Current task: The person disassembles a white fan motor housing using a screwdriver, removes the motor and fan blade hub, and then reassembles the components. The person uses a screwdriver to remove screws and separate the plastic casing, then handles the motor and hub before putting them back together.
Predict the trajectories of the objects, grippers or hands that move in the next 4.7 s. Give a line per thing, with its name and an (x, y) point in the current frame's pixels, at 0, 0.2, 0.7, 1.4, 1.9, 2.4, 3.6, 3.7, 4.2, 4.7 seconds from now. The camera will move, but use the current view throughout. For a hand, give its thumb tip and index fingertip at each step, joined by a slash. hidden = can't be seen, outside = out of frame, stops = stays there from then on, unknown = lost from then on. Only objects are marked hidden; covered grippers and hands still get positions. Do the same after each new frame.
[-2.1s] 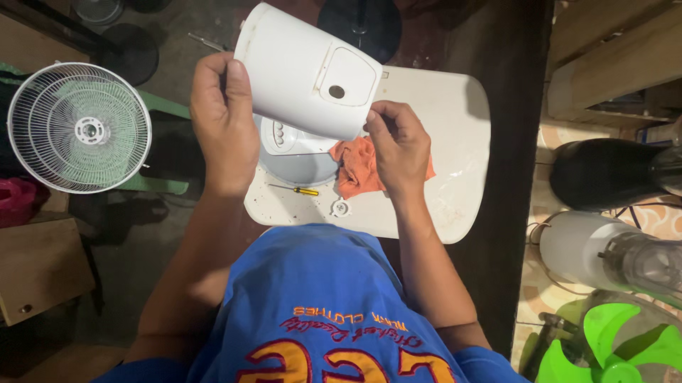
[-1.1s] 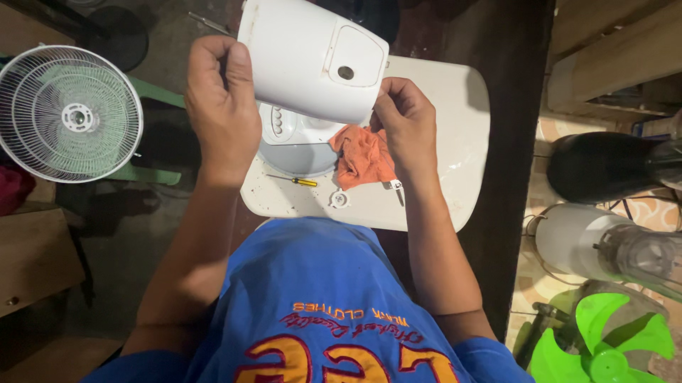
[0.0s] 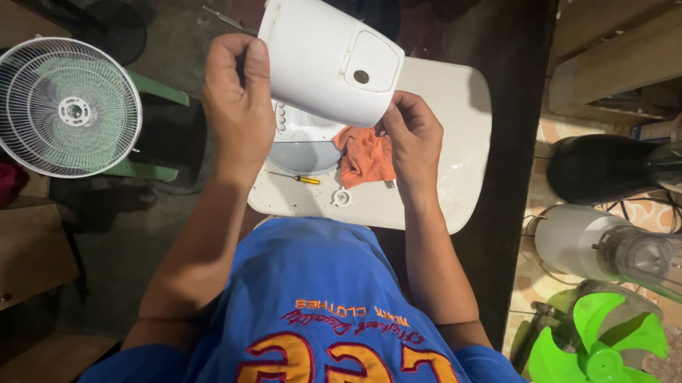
yellow and black screwdriver: (297, 178) (297, 178) (297, 178) (294, 180) (379, 173) (449, 133) (439, 130) stops
right hand: (386, 101)/(380, 98) (396, 109)/(388, 109) (310, 184)/(303, 176) (307, 186)/(305, 182) (397, 186)/(389, 172) (442, 148)/(442, 133) stops

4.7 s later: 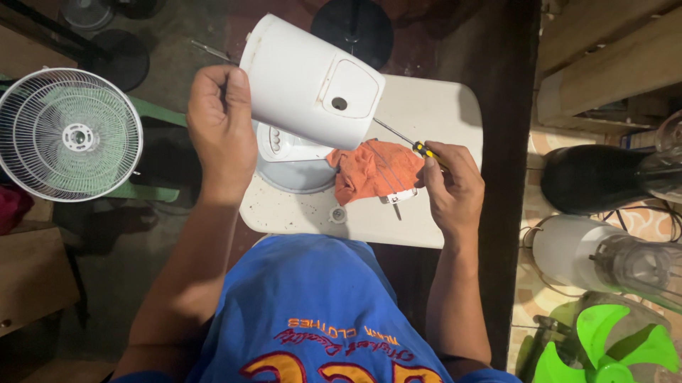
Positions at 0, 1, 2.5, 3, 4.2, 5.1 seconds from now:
yellow and black screwdriver: (417, 146) (415, 135) (414, 130) (415, 131) (414, 136) (413, 136)
left hand: (239, 74)/(243, 78) (241, 76)/(248, 82) (243, 79)/(243, 89) (242, 77)/(243, 89) (243, 80)/(246, 93) (285, 185)/(271, 172)
right hand: (429, 159)/(426, 146) (431, 142)/(423, 133) (422, 142)/(428, 130) (429, 138)/(434, 129) (423, 140)/(425, 132) (420, 146)/(423, 136)

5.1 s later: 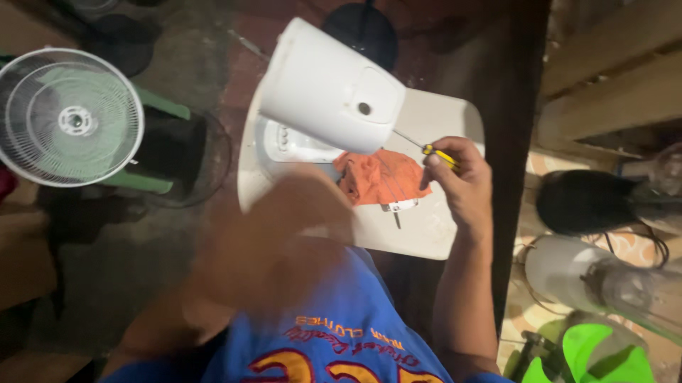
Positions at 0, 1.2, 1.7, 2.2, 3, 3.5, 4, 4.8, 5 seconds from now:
white fan motor housing: (332, 87) (326, 92) (341, 91) (341, 92) (339, 89) (339, 90) (336, 91) (346, 91) (348, 89)
yellow and black screwdriver: (425, 149) (430, 151) (436, 146) (437, 147) (437, 142) (438, 143) (436, 143) (436, 150) (439, 149)
left hand: (303, 181)/(291, 167) (304, 75)/(263, 35) (321, 79)/(287, 52) (317, 74)/(294, 60) (315, 70)/(290, 59) (315, 71)/(295, 62) (302, 78)/(286, 39) (303, 91)/(301, 68) (306, 91)/(308, 85)
right hand: (431, 160)/(434, 150) (445, 151)/(436, 150) (443, 160)/(452, 150) (445, 153)/(452, 146) (442, 146)/(447, 140) (454, 139)/(450, 138) (451, 145)/(447, 141) (446, 158)/(445, 149) (449, 156)/(446, 148)

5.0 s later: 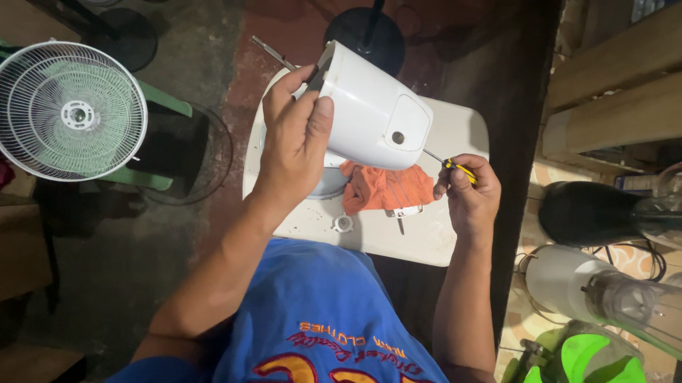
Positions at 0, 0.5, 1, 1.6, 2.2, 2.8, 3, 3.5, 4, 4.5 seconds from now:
white fan motor housing: (373, 109) (370, 109) (364, 105) (369, 111) (369, 105) (365, 112) (374, 114) (369, 114) (363, 114) (359, 111)
yellow and black screwdriver: (448, 163) (448, 166) (446, 164) (441, 176) (442, 175) (434, 185) (437, 185) (438, 188) stops
left hand: (329, 108)/(328, 100) (323, 107)/(323, 99) (322, 104)/(319, 95) (326, 96)/(322, 87) (321, 89)/(313, 83) (321, 97)/(310, 93) (329, 105)/(318, 97) (321, 91)/(315, 91) (314, 94)/(303, 88) (319, 131)/(299, 107)
right hand: (458, 171)/(455, 162) (459, 174)/(457, 165) (456, 173)/(453, 162) (451, 185)/(448, 175) (449, 185)/(447, 175) (439, 193)/(440, 183) (444, 193)/(443, 184) (446, 198)/(446, 188) (443, 202)/(444, 193) (441, 202)/(442, 193)

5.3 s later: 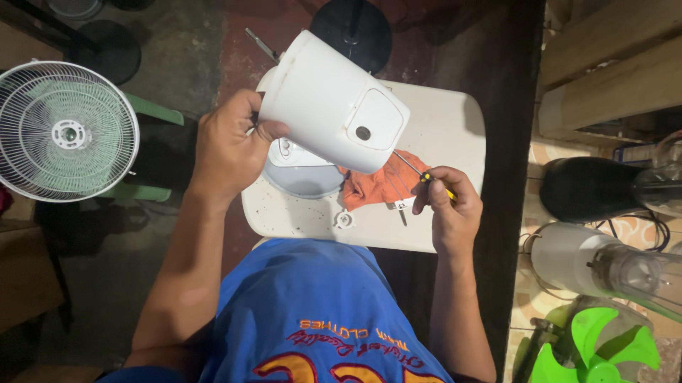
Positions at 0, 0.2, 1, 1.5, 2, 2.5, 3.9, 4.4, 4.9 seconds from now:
yellow and black screwdriver: (425, 177) (425, 175) (429, 174) (427, 173) (423, 168) (418, 156) (410, 144) (409, 144) (415, 143)
left hand: (291, 121)/(273, 111) (288, 118)/(271, 112) (286, 120)/(275, 114) (287, 118)/(276, 114) (287, 114)/(276, 109) (287, 113)/(277, 106) (286, 110)/(286, 103) stops
right hand: (435, 183)/(429, 173) (434, 182)/(430, 172) (436, 173)/(427, 177) (439, 167)/(427, 177) (427, 171)/(422, 168) (419, 163)/(421, 160) (416, 148)/(412, 140) (405, 149)/(408, 140) (405, 150)/(410, 140)

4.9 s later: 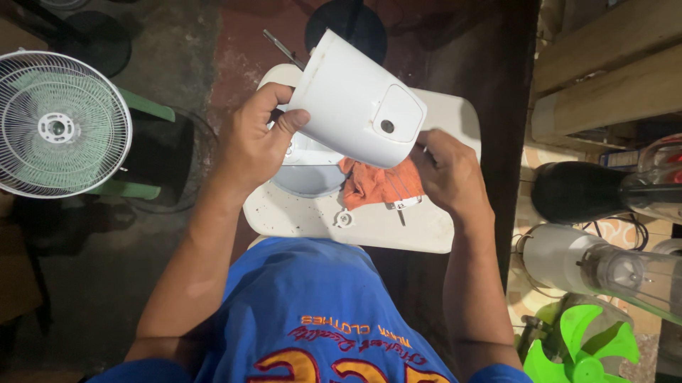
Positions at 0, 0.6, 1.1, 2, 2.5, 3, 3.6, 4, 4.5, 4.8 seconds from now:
white fan motor housing: (357, 100) (360, 98) (360, 99) (365, 100) (370, 106) (372, 108) (364, 107) (360, 104) stops
yellow and black screwdriver: (420, 146) (422, 143) (423, 146) hidden hidden hidden (431, 155) (425, 157) (422, 164) (419, 163)
left hand: (306, 111)/(300, 101) (313, 111)/(303, 101) (313, 112)/(307, 100) (312, 109)/(309, 103) (321, 123)/(316, 114) (323, 133)/(318, 126) (308, 118)/(306, 109) (301, 109)/(300, 103) (299, 100)/(295, 100) (297, 101)/(290, 95)
right hand: (410, 152)/(415, 143) (429, 150)/(419, 143) (409, 148)/(420, 133) (417, 142)/(417, 134) (425, 150)/(423, 142) (433, 158)/(423, 149) (415, 152)/(416, 145) (409, 154)/(412, 146) (408, 161)/(410, 154) (406, 164)/(407, 154)

